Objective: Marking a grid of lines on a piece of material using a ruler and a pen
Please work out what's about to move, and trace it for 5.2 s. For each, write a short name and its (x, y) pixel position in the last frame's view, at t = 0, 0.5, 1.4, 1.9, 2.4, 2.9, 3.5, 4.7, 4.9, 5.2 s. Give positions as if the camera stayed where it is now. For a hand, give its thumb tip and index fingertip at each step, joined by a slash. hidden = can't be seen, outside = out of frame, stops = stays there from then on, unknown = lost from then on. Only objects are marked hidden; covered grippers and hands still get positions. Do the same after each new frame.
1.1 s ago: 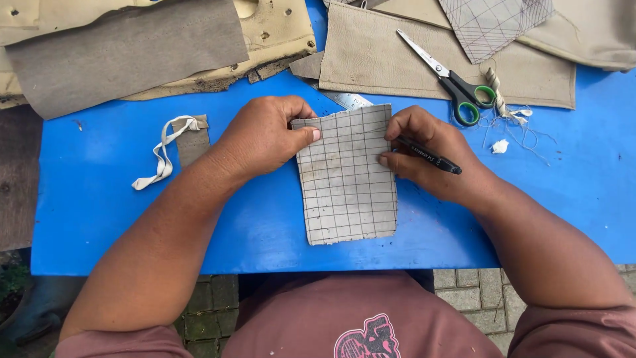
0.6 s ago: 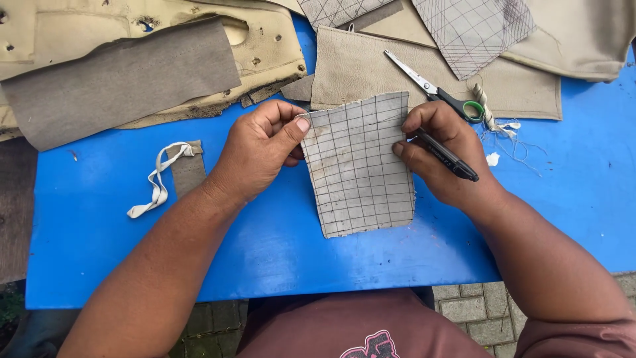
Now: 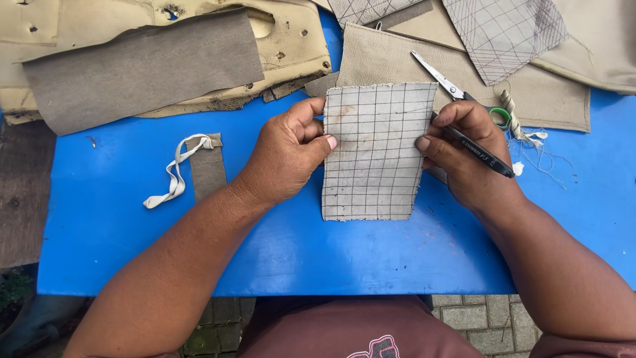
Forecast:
grey grid-marked fabric piece: (375, 152) (381, 145) (362, 209) (365, 210) (364, 211) (366, 210) (363, 219) (372, 240) (380, 207) (483, 35)
black pen: (475, 148) (478, 153) (428, 160) (440, 152) (440, 151) (447, 151) (464, 183) (412, 186) (443, 164) (595, 21)
steel ruler: (367, 125) (367, 125) (367, 125) (405, 145) (403, 145) (404, 147) (389, 168) (400, 139) stops
left hand: (333, 140)/(342, 102) (335, 137)/(341, 106) (326, 172)/(319, 149) (322, 173)/(320, 151) (320, 175)/(312, 153) (313, 156)/(314, 149) (299, 162)/(300, 166) (359, 186)/(362, 180) (342, 144)/(353, 126) (317, 122)/(326, 107)
right hand: (420, 138)/(438, 123) (428, 139)/(453, 124) (417, 160)/(416, 147) (428, 165)/(430, 142) (428, 168)/(432, 141) (434, 167)/(437, 142) (439, 186)/(443, 173) (387, 196)/(398, 175) (414, 164)/(427, 150) (553, 12)/outside

